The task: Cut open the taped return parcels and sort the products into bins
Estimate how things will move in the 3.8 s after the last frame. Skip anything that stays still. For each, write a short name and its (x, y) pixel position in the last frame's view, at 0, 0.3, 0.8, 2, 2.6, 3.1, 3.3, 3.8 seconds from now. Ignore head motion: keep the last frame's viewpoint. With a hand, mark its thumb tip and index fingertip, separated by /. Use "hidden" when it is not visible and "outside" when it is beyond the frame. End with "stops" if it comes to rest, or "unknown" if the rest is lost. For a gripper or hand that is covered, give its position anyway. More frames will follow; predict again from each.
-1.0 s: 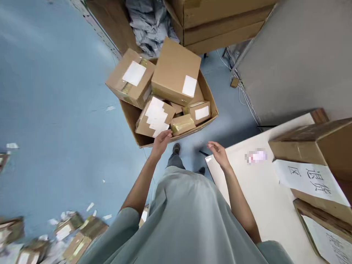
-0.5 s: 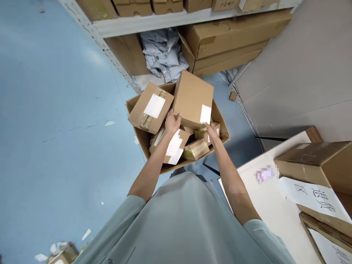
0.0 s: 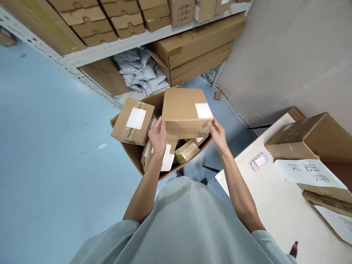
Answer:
large cardboard parcel with corner label: (186, 111) (259, 131) (292, 203) (272, 204) stops
small oblong taped parcel: (133, 122) (133, 122) (133, 122) (138, 122) (177, 122) (269, 181) (272, 194) (277, 211)
left hand: (164, 120)/(165, 115) (236, 149)/(232, 137) (284, 208)/(279, 195) (124, 131)/(116, 129) (169, 127)/(166, 118) (268, 194)/(267, 183) (275, 208)/(271, 196) (256, 201)/(256, 193)

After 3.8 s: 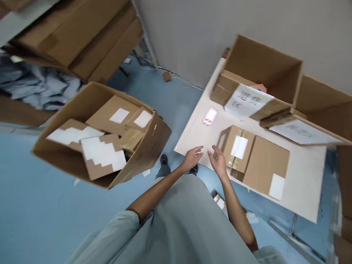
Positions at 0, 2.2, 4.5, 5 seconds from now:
small oblong taped parcel: (237, 150) (237, 150) (237, 150) (258, 141)
large cardboard parcel with central label: (114, 116) outside (316, 162) (310, 157)
left hand: (203, 153)/(204, 147) outside (278, 156)/(265, 145) (264, 152)/(252, 147)
right hand: (208, 150)/(210, 146) (4, 67)/(31, 77) (322, 185)/(308, 178) (328, 191)/(314, 185)

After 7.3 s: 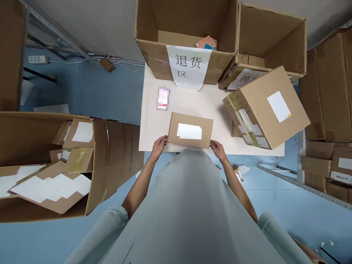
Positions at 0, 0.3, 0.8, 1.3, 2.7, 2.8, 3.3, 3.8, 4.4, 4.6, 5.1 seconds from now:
small oblong taped parcel: (190, 131) (191, 130) (188, 136) (190, 137) (189, 135) (189, 135) (189, 134) (200, 135) (181, 133) (169, 132) (178, 132)
left hand: (168, 137)/(169, 136) (172, 143)/(171, 138) (168, 136)/(168, 132) (171, 150)/(170, 140) (169, 147)/(169, 142) (168, 141)/(168, 136) (170, 136)/(167, 131) (200, 153)/(204, 143) (157, 141)/(162, 132) (145, 138)/(149, 133) (159, 135)/(157, 135)
right hand: (210, 143)/(208, 140) (206, 147)/(204, 142) (210, 138)/(209, 134) (202, 150)/(203, 146) (206, 147)/(206, 144) (209, 141)/(209, 137) (209, 137)/(210, 136) (227, 139)/(226, 140) (201, 135)/(202, 137) (170, 136)/(173, 137) (200, 136)/(200, 134)

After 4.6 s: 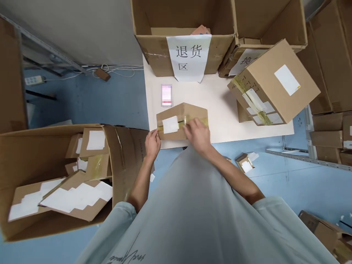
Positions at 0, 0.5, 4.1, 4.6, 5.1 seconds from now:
large cardboard parcel with corner label: (243, 114) (243, 114) (266, 89) (278, 91) (282, 76)
small oblong taped parcel: (182, 122) (190, 121) stops
large cardboard parcel with central label: (274, 84) (274, 84) (233, 91) (243, 94) (244, 83)
left hand: (158, 134)/(160, 129) (170, 128)/(168, 129) (233, 89)/(221, 86) (250, 95)/(235, 95) (248, 87)/(231, 83)
right hand: (185, 125)/(187, 126) (211, 122)/(211, 121) (278, 98)/(265, 100) (283, 98)/(275, 97) (284, 91)/(276, 93)

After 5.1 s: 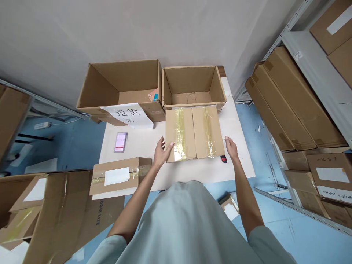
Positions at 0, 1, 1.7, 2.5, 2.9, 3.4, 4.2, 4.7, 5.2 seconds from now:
small oblong taped parcel: (120, 176) (125, 174) (129, 177) (124, 176) (126, 176) (131, 175) (128, 174) (123, 173) (123, 172)
red and black utility knife: (224, 158) (217, 160) (139, 176) (109, 180) (124, 177) (156, 171) (158, 180) (154, 181) (125, 181)
left hand: (173, 142)/(165, 136) (100, 183)/(98, 179) (103, 185)/(106, 176) (102, 186)/(106, 177) (101, 186)/(106, 178) (102, 184)/(106, 177) (145, 191)/(145, 161) (133, 192)/(130, 159) (103, 196)/(104, 165)
right hand: (224, 138)/(222, 138) (208, 161)/(214, 163) (130, 181)/(142, 176) (108, 184)/(112, 177) (125, 180)/(128, 175) (156, 174)/(158, 172) (156, 179)/(161, 181) (149, 179)/(156, 180) (116, 185)/(129, 180)

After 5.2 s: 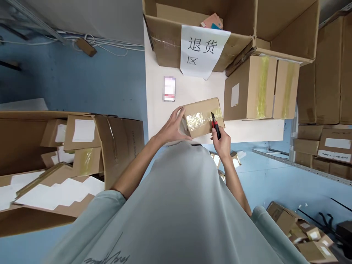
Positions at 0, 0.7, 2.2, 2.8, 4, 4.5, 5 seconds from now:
small oblong taped parcel: (202, 118) (201, 118) (203, 115) (202, 115) (202, 117) (184, 115) (188, 117)
red and black utility knife: (216, 126) (192, 130) (225, 126) (222, 123) (224, 136) (215, 121) (215, 121)
left hand: (192, 137)/(187, 107) (188, 114)/(189, 107) (214, 119)/(217, 115) (219, 121)/(219, 118) (218, 122)/(220, 116) (182, 124)/(179, 112) (173, 125)/(164, 113)
right hand: (214, 128)/(211, 126) (192, 135)/(193, 126) (225, 129)/(224, 126) (225, 127)/(224, 119) (226, 141)/(227, 135) (215, 120)/(212, 123) (216, 120)/(214, 124)

